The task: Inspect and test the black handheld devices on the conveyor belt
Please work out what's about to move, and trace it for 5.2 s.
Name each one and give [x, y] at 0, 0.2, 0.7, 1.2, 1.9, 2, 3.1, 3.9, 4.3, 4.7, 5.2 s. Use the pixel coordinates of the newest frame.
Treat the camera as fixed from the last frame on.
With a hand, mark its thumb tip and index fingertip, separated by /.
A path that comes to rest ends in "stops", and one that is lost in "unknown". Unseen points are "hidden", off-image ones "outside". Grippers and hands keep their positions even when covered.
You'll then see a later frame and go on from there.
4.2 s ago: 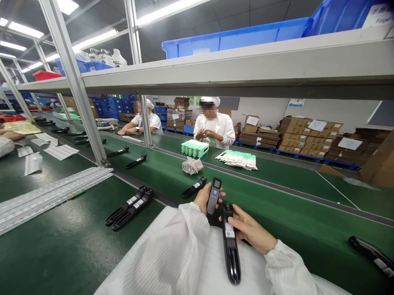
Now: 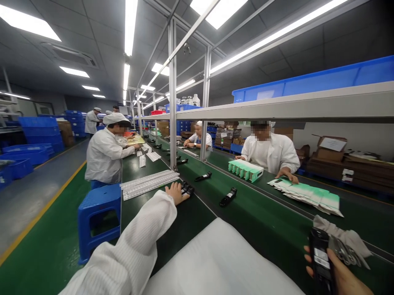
black handheld thermometer: [321, 261] [319, 255] [335, 243] [336, 246] outside stops
black handheld thermometer: [228, 197] [228, 197] [251, 198] [287, 233] [304, 230] [305, 238] [320, 249] [352, 266] [383, 283] stops
black handheld thermometer: [203, 176] [203, 176] [203, 176] [203, 176] [203, 176] [203, 176] [284, 219] [312, 224] [312, 233] [312, 237] [314, 243]
left hand: [190, 194]/[184, 184] [222, 193]/[218, 185] [253, 202]/[253, 203] [284, 218]/[301, 234] [309, 245]/[300, 225] [297, 228]/[296, 220] [272, 213]/[283, 219] [312, 251]/[301, 224] [273, 212]/[279, 217] [265, 209]/[276, 219] [269, 210]/[281, 222]
right hand: [320, 245]/[310, 244] [319, 240]/[309, 237] [332, 236]/[311, 230] [325, 254]/[327, 250] [314, 232]/[300, 227] [316, 234]/[304, 231] [314, 248]/[310, 246] [316, 230]/[302, 223] [318, 231]/[303, 226] [319, 233]/[304, 229] [321, 234]/[302, 229]

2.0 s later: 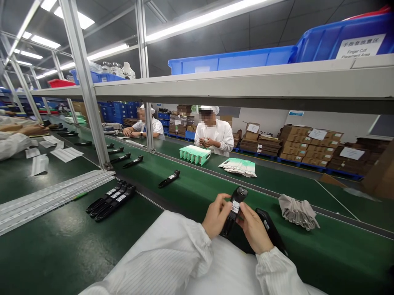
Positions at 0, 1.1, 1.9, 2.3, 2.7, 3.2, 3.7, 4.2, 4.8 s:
black handheld thermometer: [233, 211] [243, 213] [259, 223] [275, 233] [275, 233] [275, 233] [275, 233] [275, 233] hidden
black handheld thermometer: [169, 179] [217, 202] [235, 203] [235, 210] [236, 213] [238, 215] [245, 218] [248, 212] [361, 265]
left hand: [229, 202]/[229, 196] [213, 195]/[221, 197] [238, 218]/[232, 198] [213, 195]/[218, 196] [207, 193]/[216, 198] [211, 193]/[220, 200] [214, 193]/[221, 201] [221, 199]/[225, 206] [231, 217]/[231, 226]
right hand: [241, 204]/[234, 203] [240, 213]/[239, 211] [241, 200]/[232, 197] [242, 201]/[234, 199] [243, 201]/[234, 201] [244, 201]/[233, 201] [243, 204]/[237, 210] [245, 211]/[245, 202] [220, 230]/[217, 236]

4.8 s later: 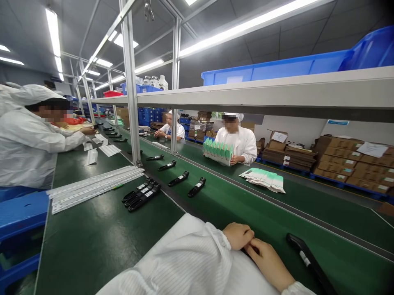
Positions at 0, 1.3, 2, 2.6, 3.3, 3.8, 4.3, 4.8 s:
black handheld thermometer: [197, 187] [237, 203] [284, 214] [281, 226] [282, 231] [331, 258] stops
black handheld thermometer: [179, 179] [179, 179] [179, 179] [215, 193] [260, 213] [281, 216] [278, 224] [279, 232]
black handheld thermometer: [167, 166] [167, 166] [167, 166] [167, 166] [167, 166] [167, 166] [211, 187] [240, 202]
left hand: [256, 233]/[255, 243] [229, 195]/[239, 200] [268, 228]/[263, 208] [212, 201]/[212, 194] [249, 208]/[252, 212] [268, 228]/[262, 212] [211, 194]/[209, 185] [231, 198]/[238, 202]
right hand: [243, 243]/[239, 249] [257, 226]/[251, 227] [274, 215]/[261, 210] [275, 216]/[261, 212] [277, 233]/[276, 225] [274, 217]/[262, 213] [272, 218]/[262, 218] [272, 218]/[261, 220]

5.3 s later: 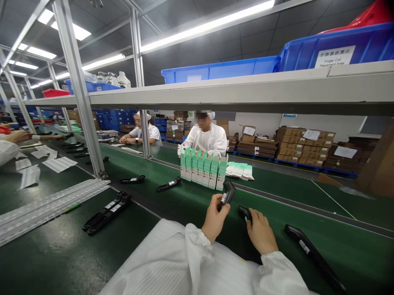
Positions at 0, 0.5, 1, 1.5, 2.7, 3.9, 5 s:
black handheld thermometer: [246, 216] [260, 223] [285, 239] stops
black handheld thermometer: [226, 197] [236, 210] [234, 216] [239, 223] [350, 269] stops
black handheld thermometer: [169, 184] [169, 184] [185, 188] [205, 196] [235, 212] [246, 215] [329, 263]
black handheld thermometer: [132, 179] [132, 179] [132, 179] [132, 179] [132, 179] [216, 213] [234, 214]
left hand: [227, 205]/[225, 199] [226, 202]/[225, 195] [182, 191]/[177, 185] [202, 194]/[207, 198] [219, 198]/[220, 191] [214, 193]/[230, 200] [215, 197]/[221, 205]
right hand: [247, 218]/[245, 209] [240, 206]/[233, 205] [239, 208]/[231, 209] [239, 209]/[234, 216] [243, 205]/[235, 204] [245, 217]/[245, 217] [241, 206]/[236, 208]

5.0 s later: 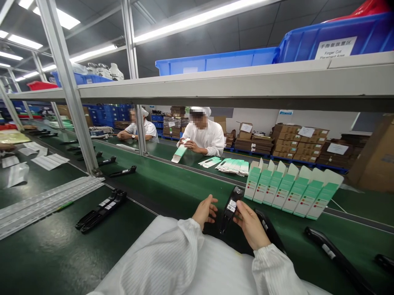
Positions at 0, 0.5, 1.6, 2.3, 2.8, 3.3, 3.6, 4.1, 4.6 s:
black handheld thermometer: [230, 210] [233, 216] [272, 246] stops
black handheld thermometer: hidden hidden hidden [164, 191] [164, 191] [164, 191] [164, 191] [205, 200] [233, 205]
left hand: [212, 193]/[218, 200] [216, 201]/[218, 207] [294, 293]/outside [293, 293]/outside [289, 292]/[282, 293] outside [195, 195]/[197, 181] [205, 211]/[205, 202] [238, 216]/[234, 197]
right hand: [237, 202]/[232, 204] [238, 202]/[231, 206] [211, 258]/[214, 260] [200, 252]/[203, 262] [201, 253]/[203, 263] [201, 252]/[204, 263] [199, 254]/[205, 267] [203, 249]/[205, 259] [242, 200]/[233, 201]

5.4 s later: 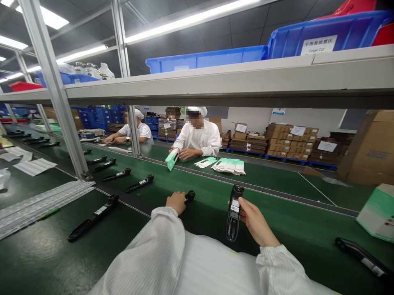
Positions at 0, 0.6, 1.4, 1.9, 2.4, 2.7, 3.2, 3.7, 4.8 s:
black handheld thermometer: [234, 212] [255, 212] [332, 250] stops
black handheld thermometer: [187, 197] [214, 207] [227, 209] [233, 211] [244, 207] [246, 209] [272, 228] stops
black handheld thermometer: [139, 184] [139, 184] [139, 184] [183, 191] [218, 201] [220, 206] [227, 200] [227, 209] [245, 208]
black handheld thermometer: [117, 175] [117, 175] [117, 175] [117, 175] [117, 175] [117, 175] [117, 175] [150, 194] [222, 206]
left hand: [183, 205]/[187, 197] [213, 195]/[222, 200] [205, 193]/[205, 182] [182, 198]/[182, 191] [214, 192]/[226, 198] [219, 199]/[229, 202] [233, 210]/[228, 193] [173, 192]/[170, 179] [220, 197]/[228, 202]
right hand: [239, 198]/[231, 201] [257, 209]/[257, 203] [233, 198]/[226, 199] [236, 198]/[228, 201] [242, 212]/[242, 210] [245, 207]/[245, 199] [236, 198]/[227, 195] [235, 200]/[230, 203] [246, 211]/[246, 212]

